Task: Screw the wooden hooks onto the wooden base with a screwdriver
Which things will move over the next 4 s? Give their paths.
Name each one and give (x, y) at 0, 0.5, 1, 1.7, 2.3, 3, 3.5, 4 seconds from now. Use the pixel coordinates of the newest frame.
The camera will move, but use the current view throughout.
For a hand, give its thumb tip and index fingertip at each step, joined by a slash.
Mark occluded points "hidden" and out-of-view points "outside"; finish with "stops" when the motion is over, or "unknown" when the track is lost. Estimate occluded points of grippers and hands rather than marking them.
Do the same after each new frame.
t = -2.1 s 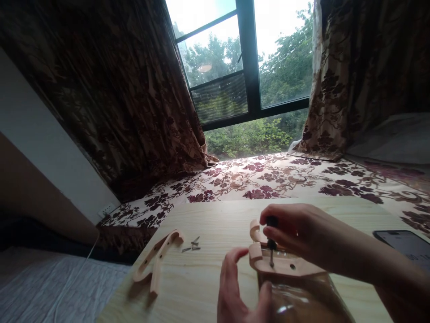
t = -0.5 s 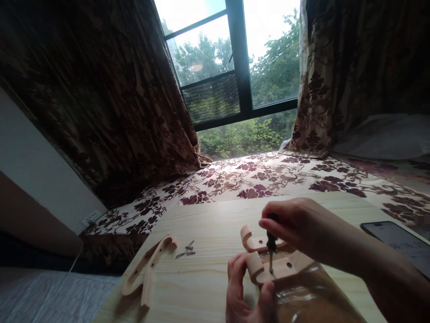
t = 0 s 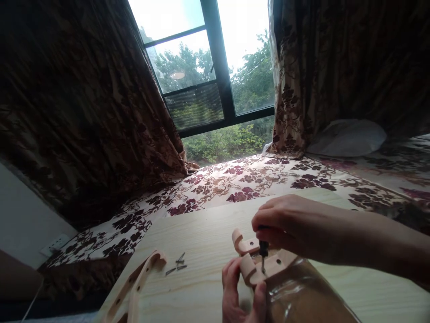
right hand: (264, 231)/(280, 244) (257, 232)/(271, 247) (259, 227)/(267, 236) (262, 236)/(267, 246) (255, 234)/(267, 245) (254, 233)/(268, 241) (257, 234)/(274, 245) (259, 237)/(273, 248)

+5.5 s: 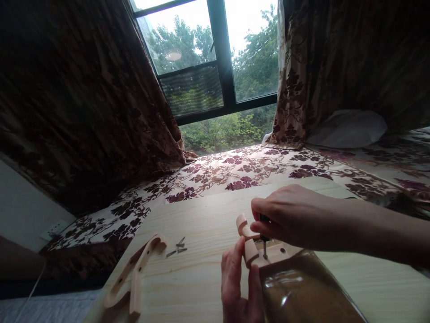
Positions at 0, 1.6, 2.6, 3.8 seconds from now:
right hand: (256, 224)/(270, 228) (250, 221)/(260, 228) (260, 223)/(272, 235) (258, 225)/(270, 234)

